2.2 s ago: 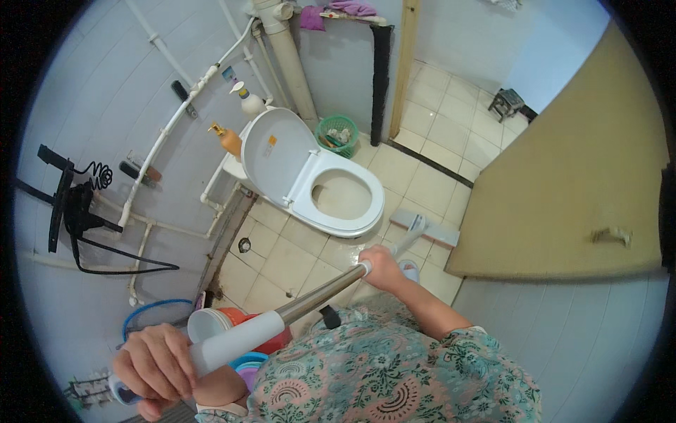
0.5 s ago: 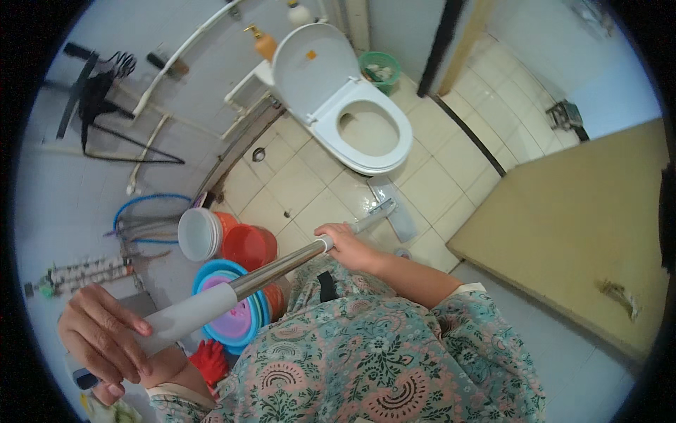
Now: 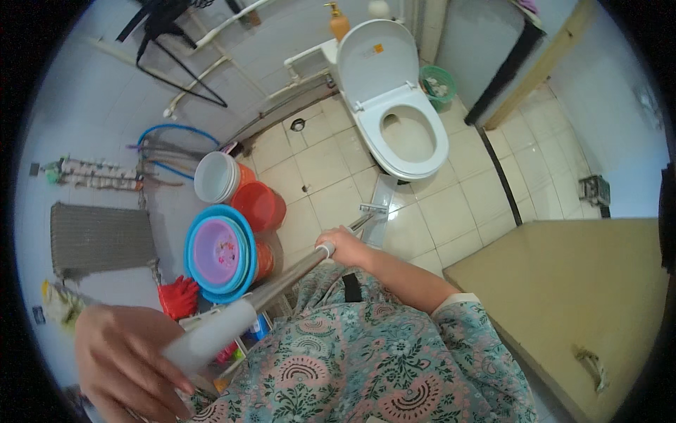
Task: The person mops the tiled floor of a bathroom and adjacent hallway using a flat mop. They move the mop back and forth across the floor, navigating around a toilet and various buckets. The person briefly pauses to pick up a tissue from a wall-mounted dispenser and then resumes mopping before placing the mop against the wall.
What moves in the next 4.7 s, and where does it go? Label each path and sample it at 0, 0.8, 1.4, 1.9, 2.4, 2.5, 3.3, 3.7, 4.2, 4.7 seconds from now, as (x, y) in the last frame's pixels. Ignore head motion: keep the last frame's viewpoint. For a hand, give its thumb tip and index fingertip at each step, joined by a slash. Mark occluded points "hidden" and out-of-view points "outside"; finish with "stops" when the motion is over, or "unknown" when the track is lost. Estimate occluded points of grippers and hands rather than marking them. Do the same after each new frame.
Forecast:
flat mop with steel and grey handle: (317, 256) (234, 183) (229, 137) (218, 121) (187, 190) (185, 195) (224, 128) (216, 122) (237, 102) (206, 122)
left hand: (138, 422)/(150, 422) (136, 256)/(125, 260) (120, 180)/(119, 192) (128, 140)/(124, 160) (54, 293)/(59, 303) (56, 283)/(60, 285) (153, 161)/(152, 171) (97, 181)/(100, 194) (137, 106)/(137, 125) (103, 145)/(97, 164)
right hand: (322, 252)/(317, 245) (265, 188)/(267, 185) (273, 158)/(270, 155) (256, 146)/(256, 143) (235, 214)/(229, 212) (236, 219)/(229, 218) (255, 147)/(257, 142) (261, 145)/(254, 143) (277, 129)/(273, 127) (242, 154)/(239, 152)

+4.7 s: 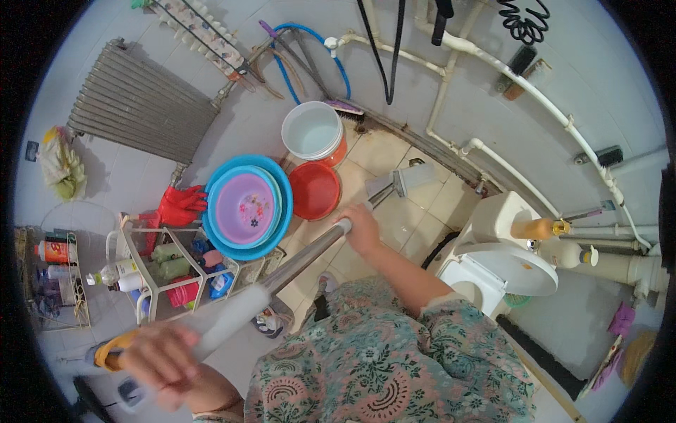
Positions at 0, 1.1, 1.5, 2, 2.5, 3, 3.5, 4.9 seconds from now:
flat mop with steel and grey handle: (335, 233) (308, 127) (321, 121) (375, 150) (355, 182) (388, 186) (337, 158) (333, 161)
left hand: (174, 394)/(155, 371) (116, 144)/(124, 139) (116, 91)/(137, 111) (132, 156)/(161, 170) (37, 266)/(66, 267) (236, 147)/(222, 128) (175, 189)/(160, 173) (87, 173)/(103, 155)
right hand: (342, 222)/(342, 219) (330, 144)/(338, 144) (339, 140)/(350, 140) (364, 158)/(377, 160) (359, 187)/(365, 183) (398, 200)/(402, 199) (361, 177)/(363, 172) (358, 188)/(357, 181)

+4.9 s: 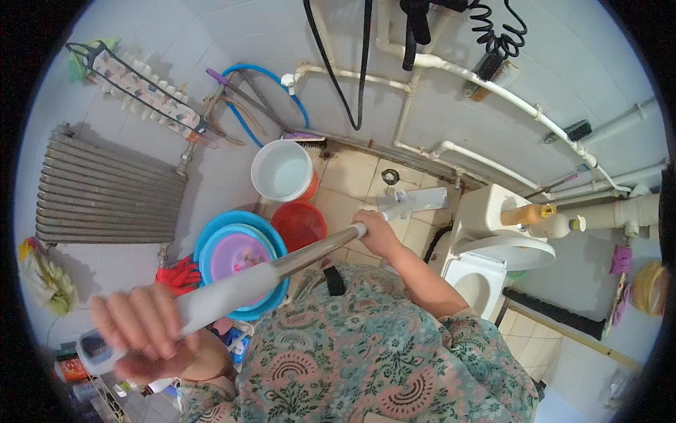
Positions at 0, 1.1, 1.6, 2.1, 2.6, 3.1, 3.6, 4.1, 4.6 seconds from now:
flat mop with steel and grey handle: (350, 234) (336, 232) (354, 219) (314, 214) (368, 194) (385, 229) (411, 219) (355, 222) (354, 206)
left hand: (128, 379)/(122, 339) (129, 390)/(82, 341) (282, 347)/(201, 327) (133, 301)/(139, 280) (324, 303)/(292, 254) outside/(262, 396) (278, 272)/(259, 254) (232, 294)/(217, 263) (299, 179)/(295, 201)
right hand: (357, 232)/(355, 226) (334, 230)/(335, 225) (353, 212)/(356, 205) (318, 215)/(320, 207) (351, 184)/(362, 184) (366, 218)/(369, 210) (402, 217)/(399, 210) (359, 221)/(354, 214) (388, 205)/(376, 203)

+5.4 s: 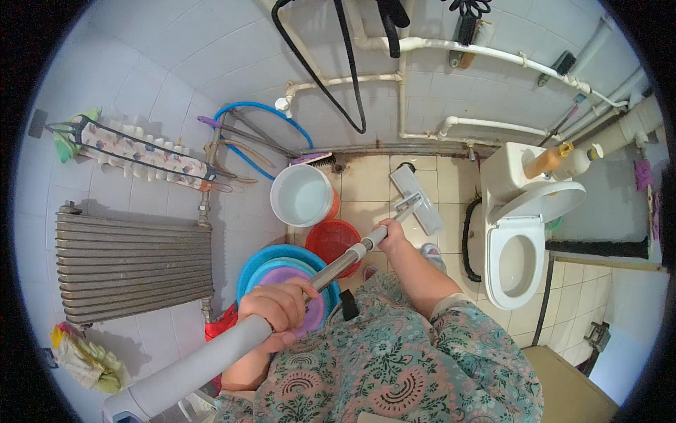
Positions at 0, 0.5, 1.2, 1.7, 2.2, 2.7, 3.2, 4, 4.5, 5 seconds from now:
flat mop with steel and grey handle: (352, 256) (319, 282) (320, 259) (271, 265) (300, 255) (328, 229) (379, 210) (334, 274) (341, 262) (346, 270)
black faucet lever: (397, 13) (397, 13) (397, 13) (397, 13) (378, 2) (385, 5) stops
left hand: (299, 344)/(279, 336) (205, 405)/(191, 390) (191, 373)/(186, 341) (214, 346)/(216, 331) (229, 336)/(231, 328) (193, 380)/(202, 365) (378, 280)/(358, 282) (294, 394)/(291, 387) (330, 337)/(320, 311) (383, 230)/(379, 238)
right hand: (379, 220)/(381, 222) (371, 227)/(368, 231) (363, 225)/(357, 230) (386, 104)/(407, 92) (388, 21)/(390, 27) (407, 58)/(404, 61) (377, 179)/(373, 191) (370, 196)/(373, 199) (370, 185)/(373, 187) (358, 205)/(359, 211)

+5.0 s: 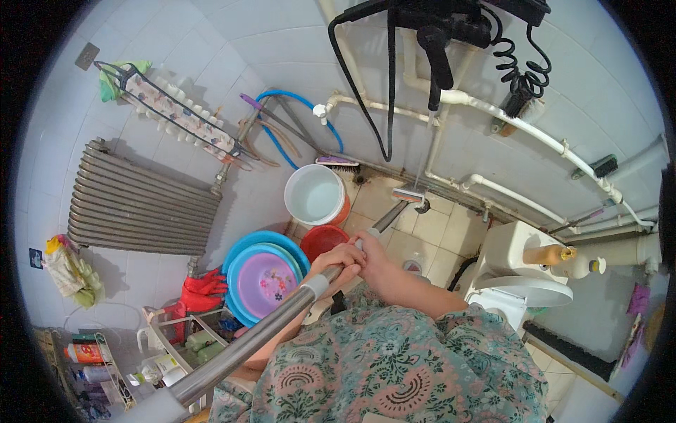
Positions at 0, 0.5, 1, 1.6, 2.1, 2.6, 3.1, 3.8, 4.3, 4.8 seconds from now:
flat mop with steel and grey handle: (319, 283) (314, 263) (320, 272) (341, 248) (331, 254) (333, 262) (339, 247) (324, 269) (324, 252) (297, 272)
left hand: (358, 268)/(353, 273) (218, 326)/(222, 326) (363, 257)/(357, 259) (314, 257)/(310, 271) (311, 286)/(300, 286) (372, 255)/(374, 232) (320, 282)/(311, 282) (285, 335)/(274, 333) (222, 327)/(225, 326) (335, 269)/(328, 273)
right hand: (357, 231)/(356, 237) (386, 214)/(388, 217) (357, 228)/(351, 229) (376, 218)/(377, 221) (371, 215)/(372, 219) (362, 222)/(349, 218) (375, 210)/(375, 215) (367, 219)/(368, 225) (376, 213)/(378, 217) (366, 217)/(364, 221)

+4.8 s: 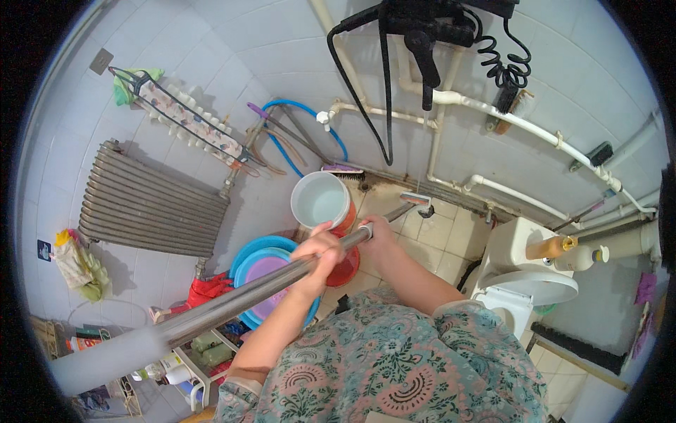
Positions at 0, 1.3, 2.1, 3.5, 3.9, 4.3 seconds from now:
flat mop with steel and grey handle: (301, 266) (309, 260) (321, 249) (315, 255) (318, 262) (329, 243)
left hand: (336, 254)/(330, 260) (344, 246)/(336, 252) (287, 267)/(283, 274) (350, 236)/(348, 242) (132, 335)/(160, 335) (298, 253)/(300, 257)
right hand: (368, 217)/(366, 221) (362, 217)/(362, 219) (366, 213)/(366, 217) (360, 217)/(361, 222) (385, 212)/(386, 214) (373, 211)/(373, 215)

